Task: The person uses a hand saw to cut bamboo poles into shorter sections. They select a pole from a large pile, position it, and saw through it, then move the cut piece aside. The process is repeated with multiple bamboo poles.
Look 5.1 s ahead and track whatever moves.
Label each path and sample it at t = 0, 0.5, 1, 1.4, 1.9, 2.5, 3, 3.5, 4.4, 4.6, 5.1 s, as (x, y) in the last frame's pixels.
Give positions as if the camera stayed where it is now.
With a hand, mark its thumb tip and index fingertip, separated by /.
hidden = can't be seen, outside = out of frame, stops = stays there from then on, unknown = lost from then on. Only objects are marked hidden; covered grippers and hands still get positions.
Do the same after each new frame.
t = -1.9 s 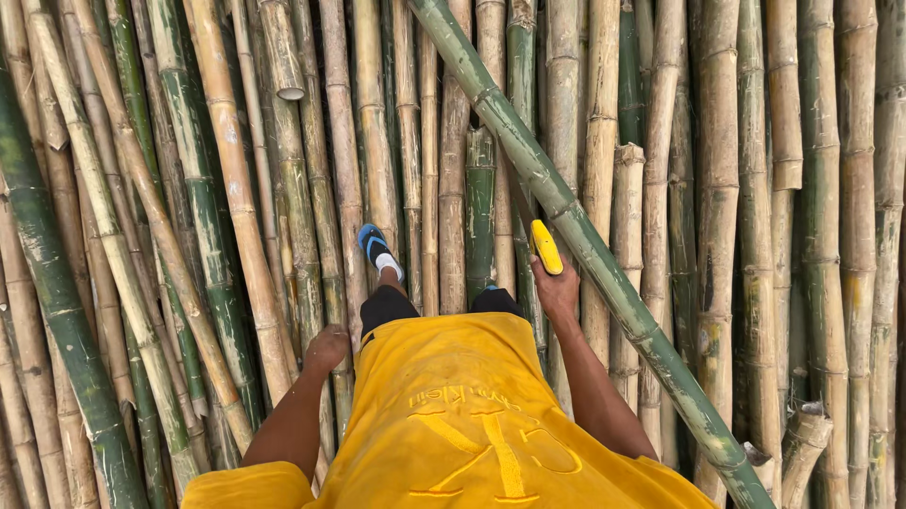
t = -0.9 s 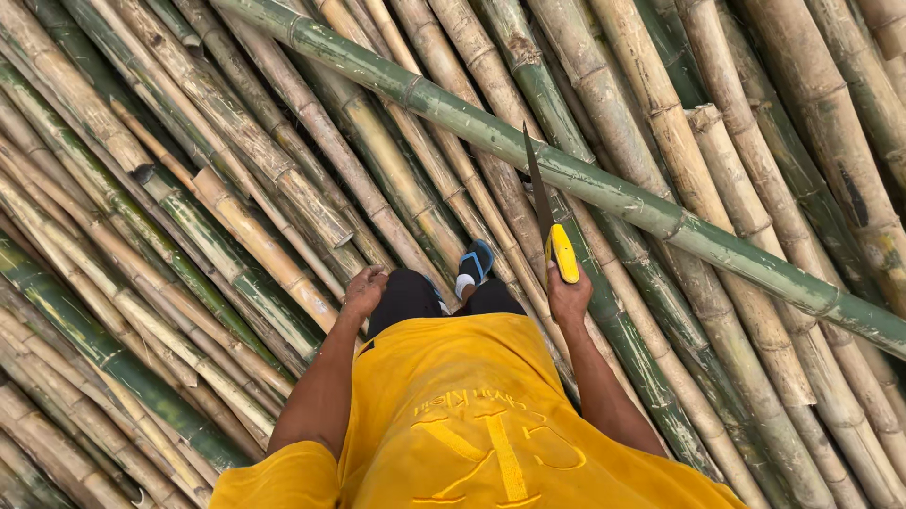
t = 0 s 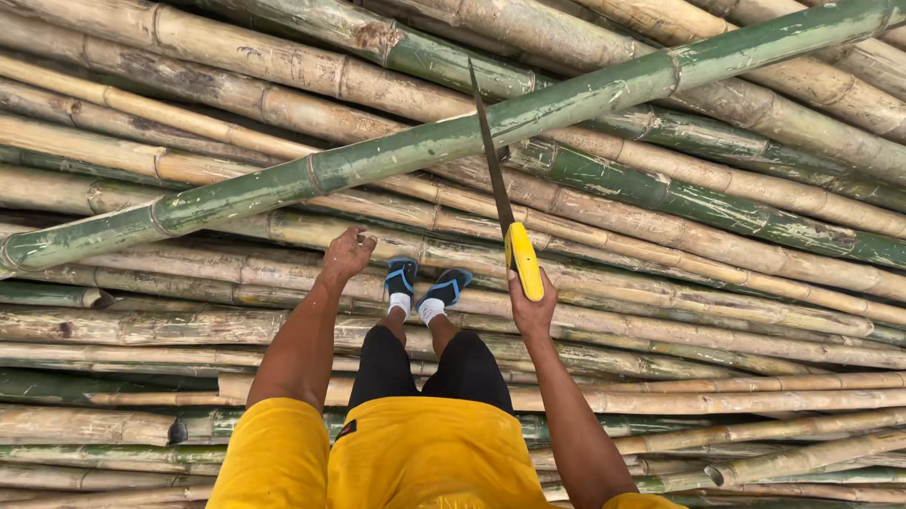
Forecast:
hand saw with yellow handle: (515, 230) (461, 206) (457, 204) (450, 197) (407, 208) (336, 239) (347, 278) (324, 222) (320, 215) (339, 242) (333, 236)
long green bamboo pole: (453, 139) (453, 139) (453, 139) (453, 139) (325, 177) (329, 180) (330, 182) (325, 179) (256, 177) (333, 167) (322, 179)
left hand: (375, 247)/(365, 233) (373, 278)/(365, 268) (344, 318)/(327, 292) (322, 218)/(318, 177) (313, 217)/(321, 186) (312, 209)/(324, 178) (312, 209)/(321, 179) (308, 208)/(319, 177) (316, 173)/(333, 164) (321, 196)/(332, 173) (316, 207)/(321, 181)
right hand: (510, 279)/(516, 275) (462, 235)/(465, 234) (457, 237)/(460, 231) (443, 231)/(446, 231) (389, 242)/(392, 242) (330, 274)/(338, 270) (344, 309)/(347, 306) (326, 251)/(325, 242) (328, 243)/(331, 244) (340, 273)/(344, 272) (335, 266)/(337, 264)

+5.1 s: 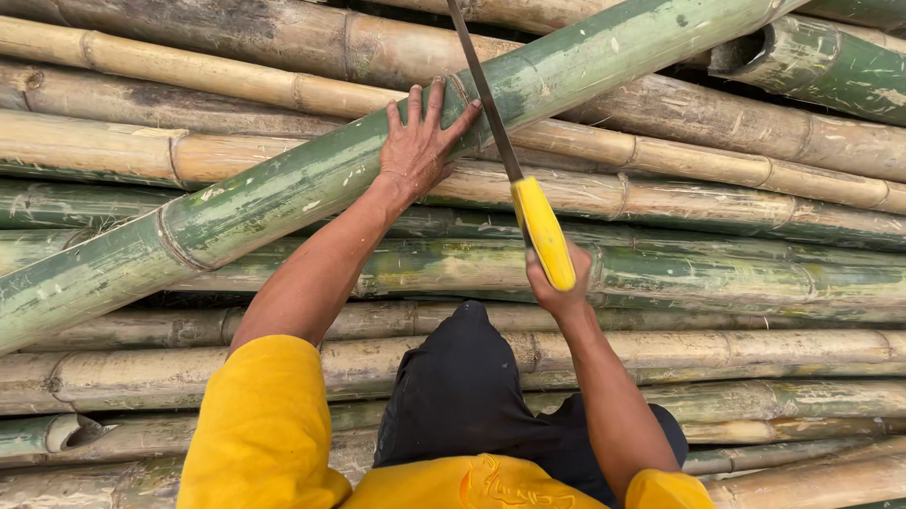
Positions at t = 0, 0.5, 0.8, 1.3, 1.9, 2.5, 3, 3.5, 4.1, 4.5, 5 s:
hand saw with yellow handle: (525, 189) (522, 184) (562, 294) (562, 320) (540, 266) (551, 270) (564, 316) (568, 339) (539, 254) (568, 348) (565, 336)
left hand: (453, 169)/(478, 101) (449, 169)/(476, 102) (449, 171)/(473, 102) (443, 175)/(468, 105) (446, 177)/(471, 110) (450, 165)/(469, 90) (446, 168)/(464, 95) stops
right hand: (532, 252)/(536, 248) (530, 254)/(533, 249) (571, 347)/(570, 322) (560, 349)/(560, 325) (546, 313)/(543, 291) (554, 322)/(554, 302) (571, 375)/(565, 354) (578, 396)/(577, 367) (543, 307)/(539, 301) (572, 394)/(570, 370) (574, 399)/(572, 377)

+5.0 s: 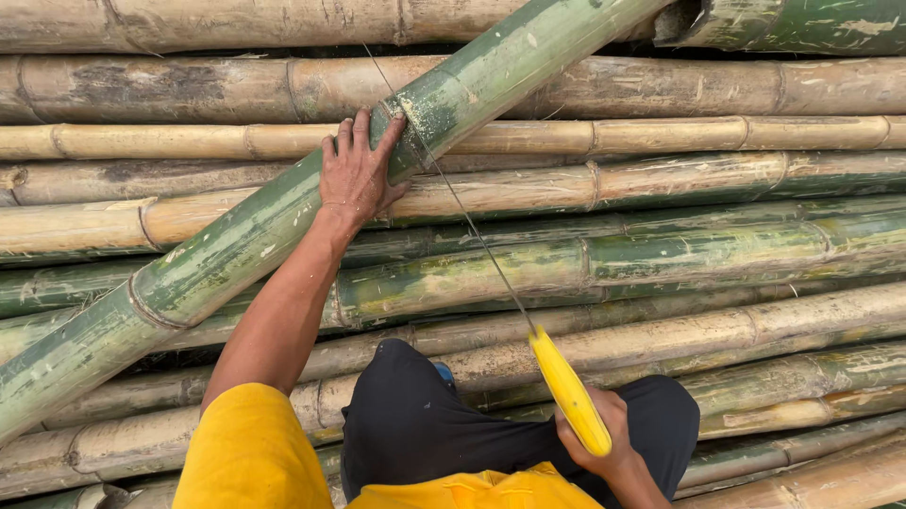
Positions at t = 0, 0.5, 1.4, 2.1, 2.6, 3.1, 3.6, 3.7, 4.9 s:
hand saw with yellow handle: (541, 339) (526, 316) (430, 140) (534, 328) (517, 308) (510, 288) (495, 270) (550, 363) (461, 203)
right hand: (559, 405)/(554, 382) (545, 385)/(539, 369) (456, 233)/(458, 231) (554, 394)/(548, 370) (532, 373)/(529, 360) (527, 354)/(527, 348) (512, 337)/(512, 331) (566, 412)/(558, 387) (477, 268)/(480, 261)

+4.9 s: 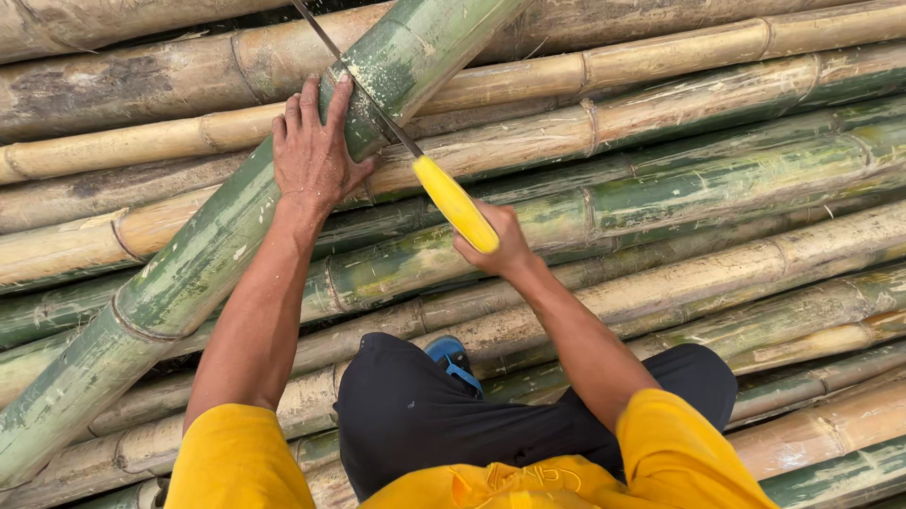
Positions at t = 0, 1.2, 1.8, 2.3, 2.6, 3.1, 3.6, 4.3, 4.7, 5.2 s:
hand saw with yellow handle: (425, 167) (469, 230) (531, 304) (521, 300) (413, 159) (427, 167) (444, 189) (393, 133) (535, 301) (545, 307)
long green bamboo pole: (354, 102) (352, 98) (350, 104) (346, 108) (354, 105) (357, 102) (354, 106) (351, 88) (347, 88) (337, 90)
left hand: (369, 165)/(343, 79) (369, 165)/(334, 70) (363, 164)/(332, 68) (359, 173)/(327, 74) (367, 166)/(333, 67) (368, 167)/(331, 66) (364, 168)/(327, 66) (364, 154)/(343, 84) (355, 163)/(323, 65) (339, 162)/(294, 46)
right hand: (453, 235)/(455, 227) (494, 299)/(497, 292) (561, 366)/(549, 345) (547, 367)/(544, 356) (439, 224)/(442, 214) (453, 230)/(455, 225) (468, 244)/(472, 242) (420, 196)/(417, 183) (557, 354)/(547, 331) (569, 362)/(564, 339)

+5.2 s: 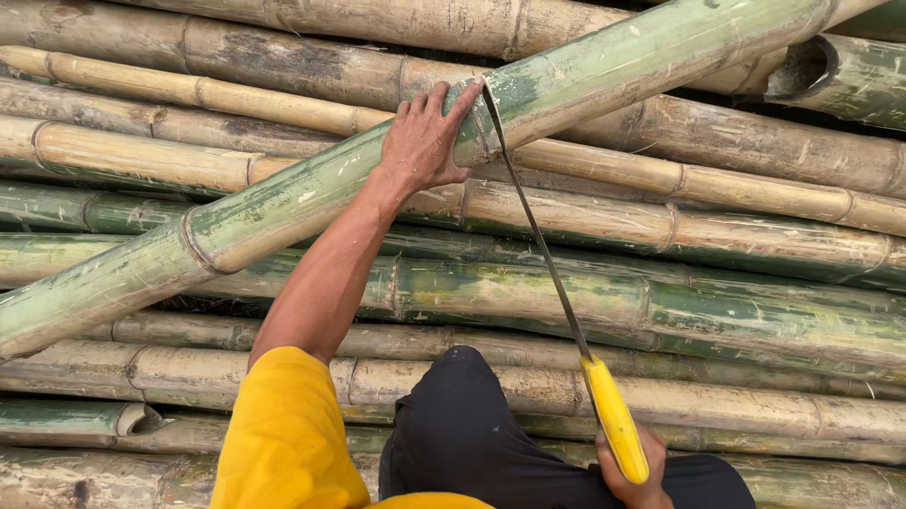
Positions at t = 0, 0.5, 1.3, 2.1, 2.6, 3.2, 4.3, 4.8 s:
hand saw with yellow handle: (593, 368) (602, 404) (529, 192) (636, 358) outside outside outside outside
long green bamboo pole: (474, 127) (474, 124) (475, 92) outside outside outside outside outside
short green bamboo section: hidden hidden hidden (295, 331) (218, 368) stops
left hand: (460, 179)/(475, 82) (462, 178)/(472, 79) (451, 144)/(463, 32) (428, 290)/(419, 259) outside (423, 342)/(431, 317) (756, 43)/(697, 50) outside
right hand: (602, 428)/(604, 403) (607, 459)/(604, 432) (542, 264)/(544, 262) (640, 417)/(644, 408) outside unknown

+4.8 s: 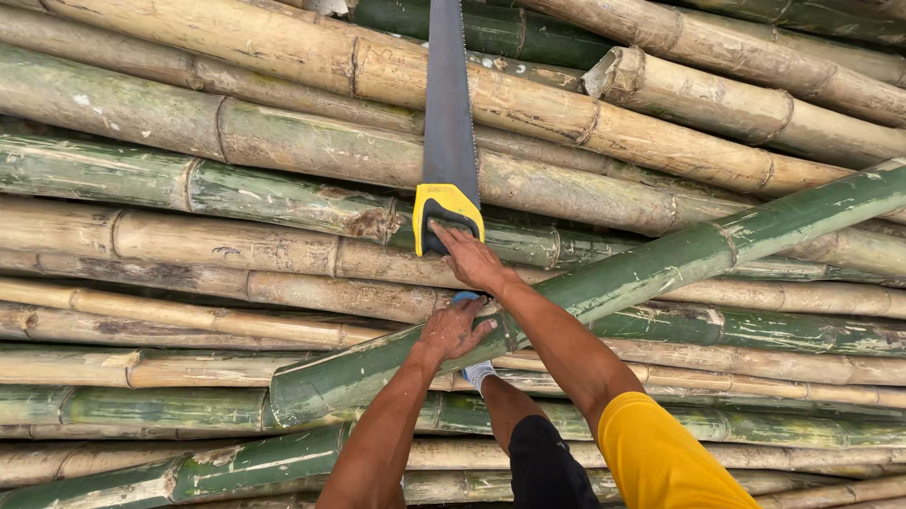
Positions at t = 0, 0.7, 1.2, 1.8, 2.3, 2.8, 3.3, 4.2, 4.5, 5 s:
long green bamboo pole: (595, 290) (567, 330) (498, 469) outside outside outside outside outside outside outside
left hand: (494, 327)/(482, 298) (530, 340)/(494, 322) (397, 476)/(406, 465) outside outside outside outside outside outside outside
right hand: (445, 260)/(432, 220) (626, 341)/(585, 308) (628, 481)/(619, 486) outside outside outside outside outside outside outside

